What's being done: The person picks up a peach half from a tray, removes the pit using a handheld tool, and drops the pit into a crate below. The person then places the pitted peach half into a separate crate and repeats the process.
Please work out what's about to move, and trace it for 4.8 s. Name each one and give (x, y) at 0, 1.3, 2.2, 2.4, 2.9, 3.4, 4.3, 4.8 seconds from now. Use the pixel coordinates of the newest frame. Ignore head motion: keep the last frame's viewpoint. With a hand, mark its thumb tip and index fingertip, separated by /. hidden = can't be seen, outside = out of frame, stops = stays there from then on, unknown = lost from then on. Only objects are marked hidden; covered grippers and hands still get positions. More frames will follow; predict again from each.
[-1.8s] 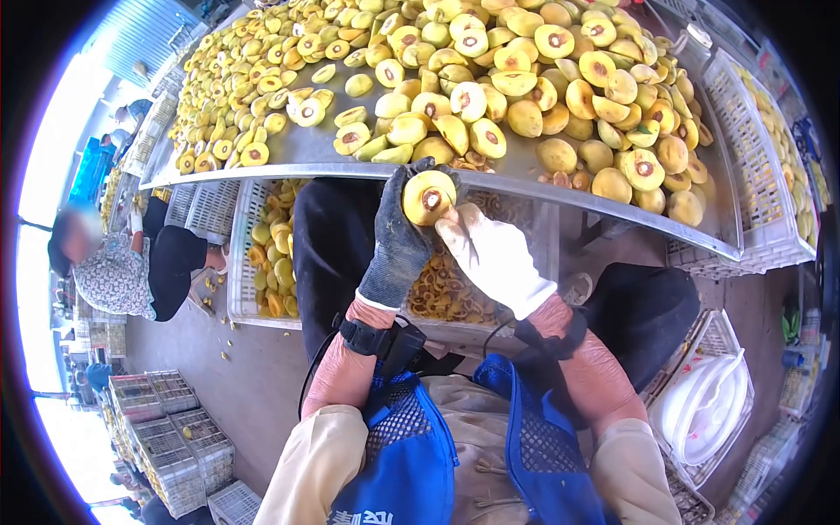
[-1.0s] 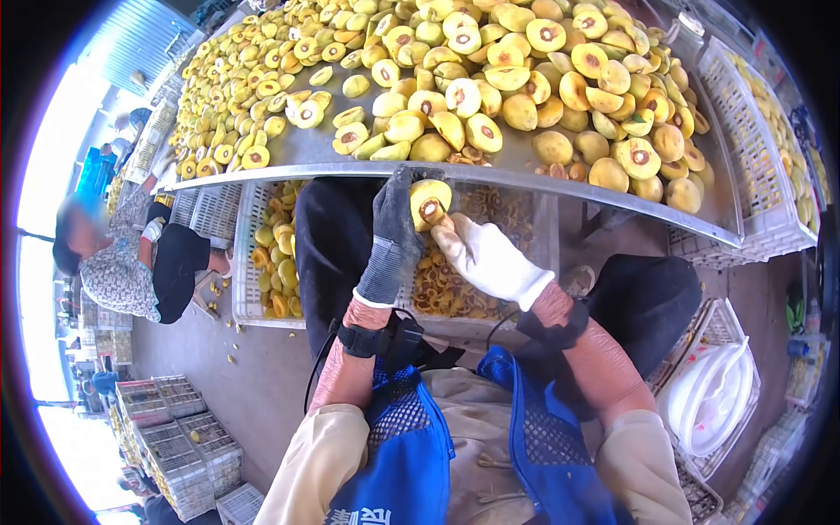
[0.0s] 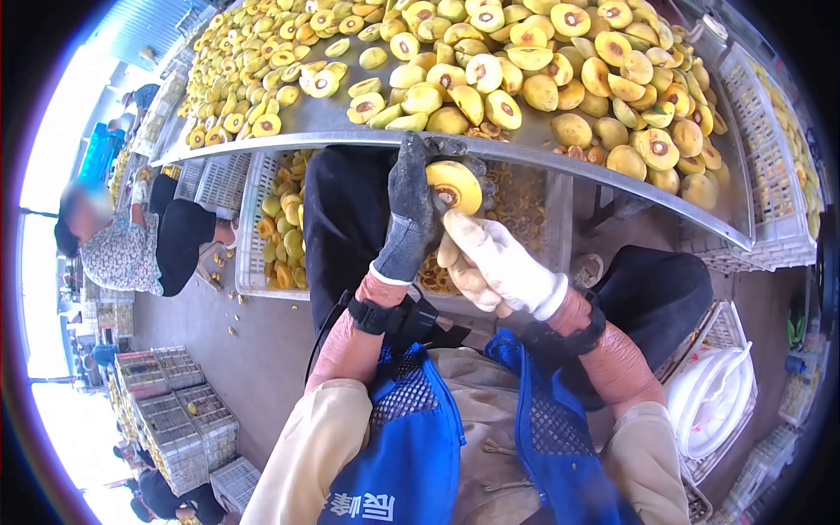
pitting tool with wooden handle: (449, 213) (464, 186) (459, 169) (468, 163) (508, 139) (483, 161) (471, 181) (466, 188)
yellow peach half: (365, 108) (371, 107) (408, 111) (421, 117) (461, 137) (438, 151) (460, 159) (460, 165)
left hand: (421, 150)/(435, 143) (375, 103)/(354, 111) (405, 110)/(394, 89) (418, 124)/(418, 107) (457, 160)/(436, 122) (460, 162)/(432, 122) (468, 155)/(450, 130) (459, 152)/(449, 135)
right hand: (458, 215)/(452, 268) (464, 193)/(447, 207) (458, 186)/(445, 192) (465, 179)/(452, 184) (500, 152)/(488, 164) (473, 174)/(479, 182) (464, 192)/(476, 199) (461, 204)/(461, 200)

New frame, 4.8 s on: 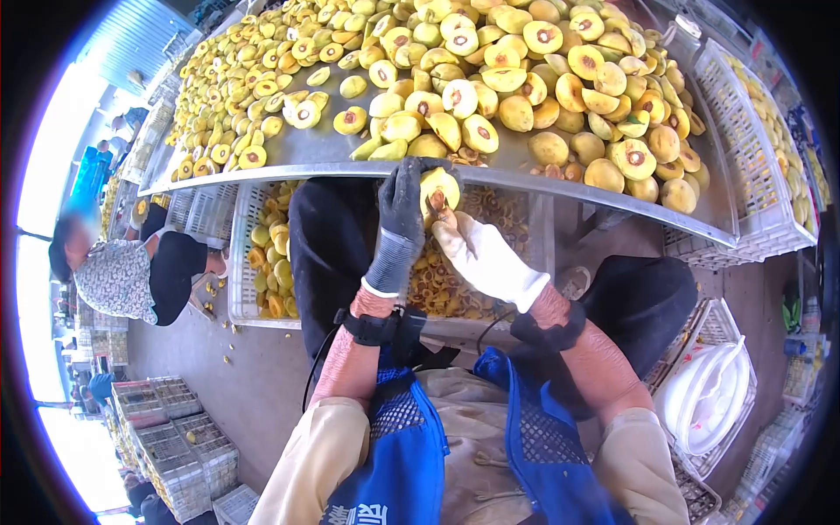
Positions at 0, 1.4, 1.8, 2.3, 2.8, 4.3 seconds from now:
pitting tool with wooden handle: (445, 217) (423, 239) (416, 242) (412, 235) (407, 234) (416, 222)
yellow peach half: (438, 193) (432, 216) (425, 213) (413, 200) (365, 180) hidden
left hand: (436, 181)/(426, 165) (429, 205)/(395, 167) (405, 186)/(410, 154) (356, 172)/(408, 151) (311, 176)/(338, 146) (361, 124)/(349, 113)
right hand: (441, 233)/(441, 228) (430, 247)/(435, 290) (432, 240)/(431, 287) (423, 240)/(422, 286) (419, 243)/(418, 284) (414, 235)/(418, 259)

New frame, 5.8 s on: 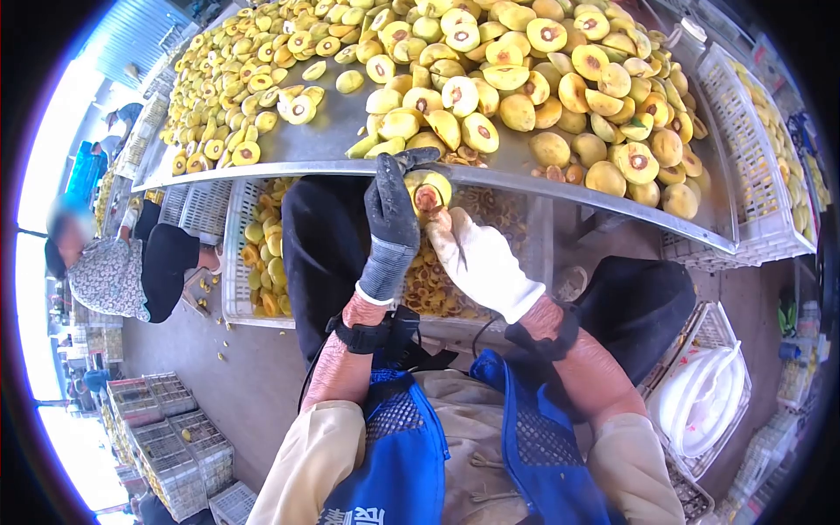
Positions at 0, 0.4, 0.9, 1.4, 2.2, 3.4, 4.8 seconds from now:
pitting tool with wooden handle: (440, 218) (416, 239) (367, 261) (306, 271) (320, 291) (438, 111) (371, 206)
yellow peach half: (428, 193) (404, 216) (363, 234) (297, 248) (335, 249) hidden hidden
orange-yellow peach half: (444, 129) (444, 129) (444, 129) (444, 129) (444, 129) (435, 122) (360, 207)
left hand: (411, 188)/(392, 153) (384, 187)/(398, 163) (350, 198)/(355, 177) (285, 219)/(298, 199) (327, 215)/(335, 182) (349, 183)/(358, 168) (368, 215)/(324, 176)
right hand: (434, 233)/(450, 231) (412, 248)/(421, 276) (356, 273)/(372, 293) (305, 281)/(324, 322) (329, 279)/(327, 326) (424, 132)/(452, 111) (350, 228)/(360, 205)

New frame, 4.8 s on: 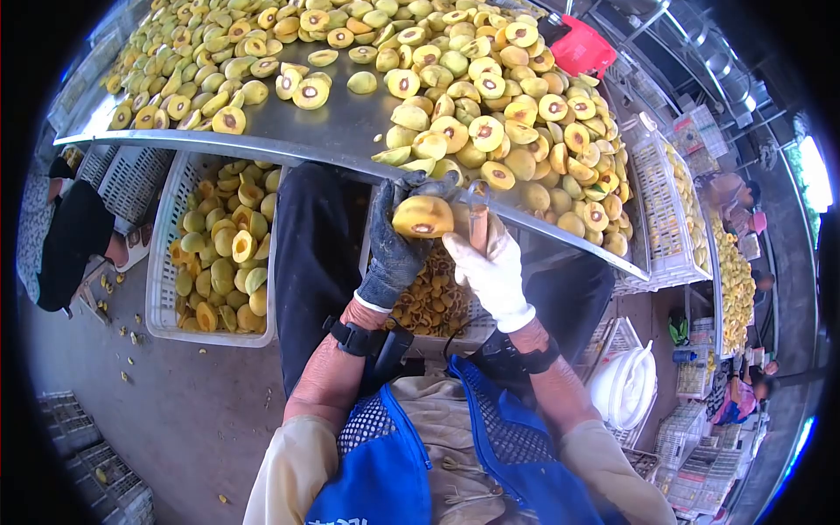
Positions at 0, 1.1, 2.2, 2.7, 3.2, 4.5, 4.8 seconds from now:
pitting tool with wooden handle: (478, 220) (488, 210) (451, 234) (448, 237) (445, 239) (454, 254) (478, 241)
orange-yellow peach half: (423, 217) (436, 213) (435, 213) (436, 218) (435, 217) (443, 233) (440, 234)
left hand: (444, 226)/(405, 176) (455, 229)/(431, 186) (451, 225)/(427, 188) (445, 220)/(432, 197) (442, 221)/(430, 199) (424, 217)/(427, 199) (446, 229)/(437, 195)
right hand: (453, 236)/(455, 217) (462, 225)/(461, 213) (443, 251)/(447, 254) (441, 256)/(440, 265) (439, 254)/(444, 257) (448, 269)/(451, 269) (469, 252)/(463, 257)

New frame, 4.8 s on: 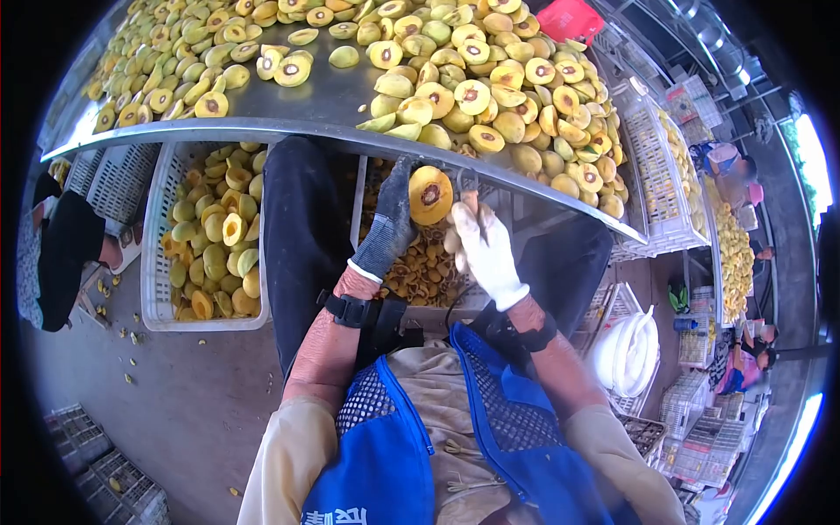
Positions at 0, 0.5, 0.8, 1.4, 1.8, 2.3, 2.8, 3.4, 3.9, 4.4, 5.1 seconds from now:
pitting tool with wooden handle: (469, 199) (463, 199) (450, 200) (426, 204) (425, 208) (429, 214) (452, 220) (425, 231) (434, 250) (432, 248) (442, 252)
orange-yellow peach half: (429, 194) (445, 163) (405, 176) (410, 185) (409, 186) (417, 192) (433, 191) (421, 199) (432, 208) (430, 202) (431, 196)
left hand: (435, 189)/(424, 156) (418, 161)/(436, 137) (425, 182)/(390, 149) (428, 184)/(393, 151) (416, 176)/(398, 157) (418, 183)/(397, 158) (430, 182)/(423, 155) (409, 182)/(395, 161) (435, 203)/(404, 167) (414, 181)/(405, 160) (388, 173)/(417, 162)
right hand: (460, 211)/(454, 217) (464, 187)/(444, 193) (449, 210)/(435, 225) (424, 223)/(432, 218) (416, 223)/(422, 220) (426, 227)/(432, 223) (468, 209)/(447, 247) (437, 231)/(425, 272) (446, 240)/(430, 280) (446, 233)/(435, 274) (455, 236)/(444, 284)

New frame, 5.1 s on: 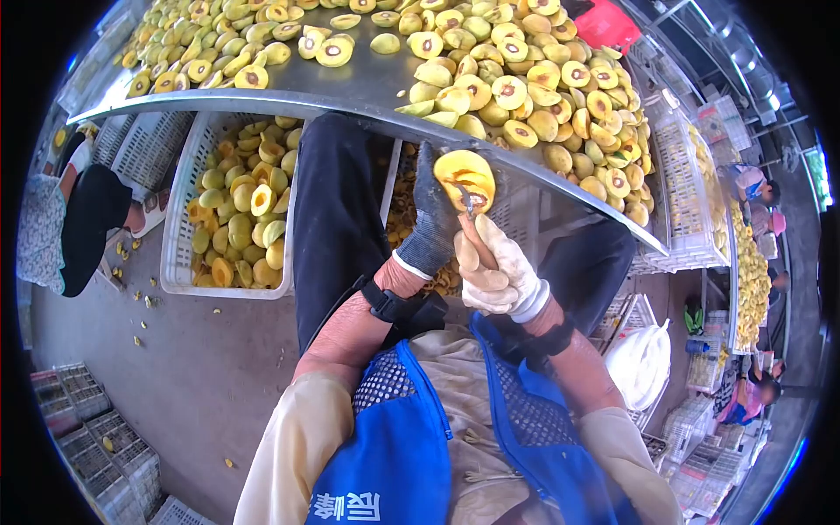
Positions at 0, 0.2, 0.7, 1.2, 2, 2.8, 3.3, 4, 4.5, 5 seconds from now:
pitting tool with wooden handle: (472, 232) (469, 238) (481, 219) (467, 232) (437, 234) (435, 238) (440, 238) (471, 169) (504, 129) (526, 104)
orange-yellow peach half: (465, 180) (453, 173) (422, 120) (355, 74) (160, 265) (190, 269) hidden hidden hidden hidden
left hand: (425, 154)/(454, 146) (405, 154)/(447, 147) (408, 105)/(424, 97) (376, 92)/(352, 55) (140, 262)/(149, 255) (176, 259)/(176, 255) (197, 271)/(193, 266) (193, 177)/(196, 159) (582, 14)/(604, 17) (501, 40)/(511, 60)
right hand: (486, 218)/(472, 263) (488, 227)/(473, 275) (482, 230)/(468, 247) (465, 236)/(462, 245) (438, 242)/(441, 254) (431, 243)/(438, 260) (435, 243)/(441, 260) (470, 189)/(459, 192) (525, 91)/(530, 88) (516, 114)/(535, 106)

